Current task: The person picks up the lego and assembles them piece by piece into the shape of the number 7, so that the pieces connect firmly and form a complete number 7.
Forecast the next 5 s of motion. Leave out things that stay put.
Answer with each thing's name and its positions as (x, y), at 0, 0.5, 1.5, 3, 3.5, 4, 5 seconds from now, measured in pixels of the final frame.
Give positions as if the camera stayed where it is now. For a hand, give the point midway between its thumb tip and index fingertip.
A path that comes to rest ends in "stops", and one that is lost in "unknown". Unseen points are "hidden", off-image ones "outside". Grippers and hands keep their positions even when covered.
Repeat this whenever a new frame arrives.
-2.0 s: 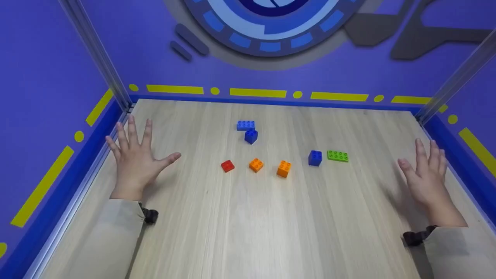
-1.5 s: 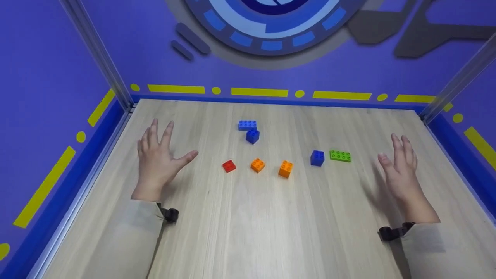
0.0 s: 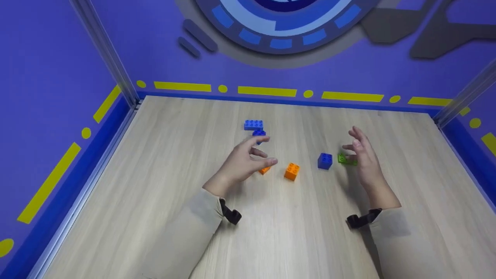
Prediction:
dark blue square brick: (325, 161) (325, 161) (323, 161) (298, 167) stops
left hand: (276, 152) (291, 168) (295, 176) (296, 176) (295, 176) (295, 176) (299, 173)
right hand: (355, 136) (331, 151) (325, 161) (300, 168) stops

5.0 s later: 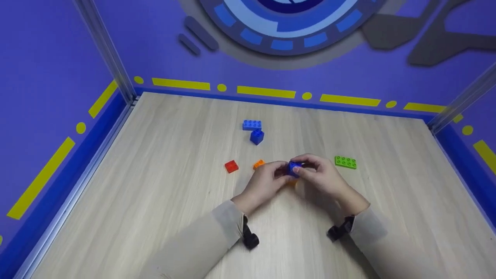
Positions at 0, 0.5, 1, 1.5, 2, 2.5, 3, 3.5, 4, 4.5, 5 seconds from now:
dark blue square brick: (257, 137) (257, 137) (257, 137) (257, 137) (259, 140) (264, 144) (272, 146) (285, 140) (294, 144) (302, 147) (303, 154)
right hand: (295, 167) (295, 146) (280, 137) (268, 134) (261, 141) (268, 146) (275, 148) (288, 143) (299, 144) (306, 147) (307, 153)

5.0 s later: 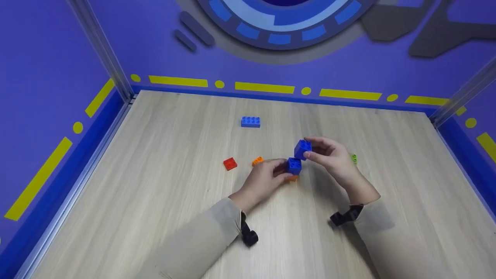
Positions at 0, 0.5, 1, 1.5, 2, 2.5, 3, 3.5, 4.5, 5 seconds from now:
dark blue square brick: (302, 150) (299, 155) (297, 158) stops
right hand: (307, 149) (303, 155) (303, 156) (301, 156) (299, 158) (301, 157) (301, 157) (332, 139) (353, 157) (354, 158)

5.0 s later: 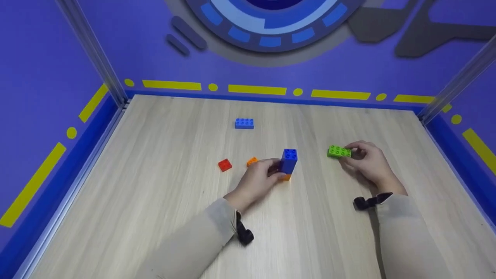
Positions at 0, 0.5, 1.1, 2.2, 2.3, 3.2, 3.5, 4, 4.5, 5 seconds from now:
lime green flat brick: (339, 152) (336, 138) (334, 122) (304, 140) (302, 141) (288, 152) stops
left hand: (287, 170) (288, 171) (289, 171) (293, 168) (293, 168) (292, 167) (293, 165) (293, 154) (294, 157) (289, 155)
right hand: (346, 156) (342, 144) (340, 131) (310, 145) (309, 146) (296, 156) stops

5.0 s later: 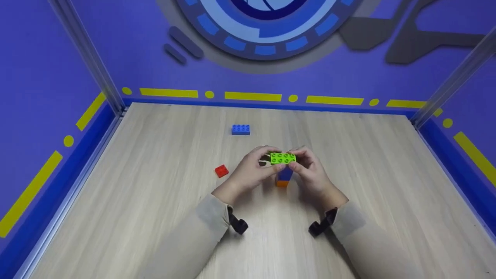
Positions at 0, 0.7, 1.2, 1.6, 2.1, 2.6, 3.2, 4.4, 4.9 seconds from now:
small red brick: (222, 170) (222, 170) (222, 170) (223, 171) (223, 170) (224, 163) (252, 153) (265, 158) (264, 159)
left hand: (285, 160) (242, 149) (227, 157) (224, 168) (226, 173) (228, 169) (255, 158) (276, 163) (279, 163)

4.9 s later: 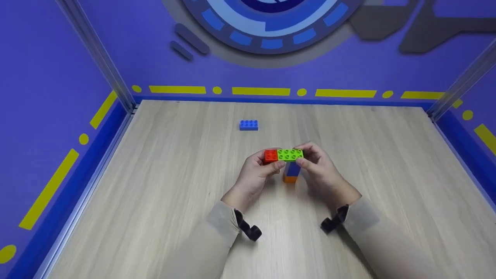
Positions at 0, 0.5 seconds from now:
right hand: (298, 157) (302, 127)

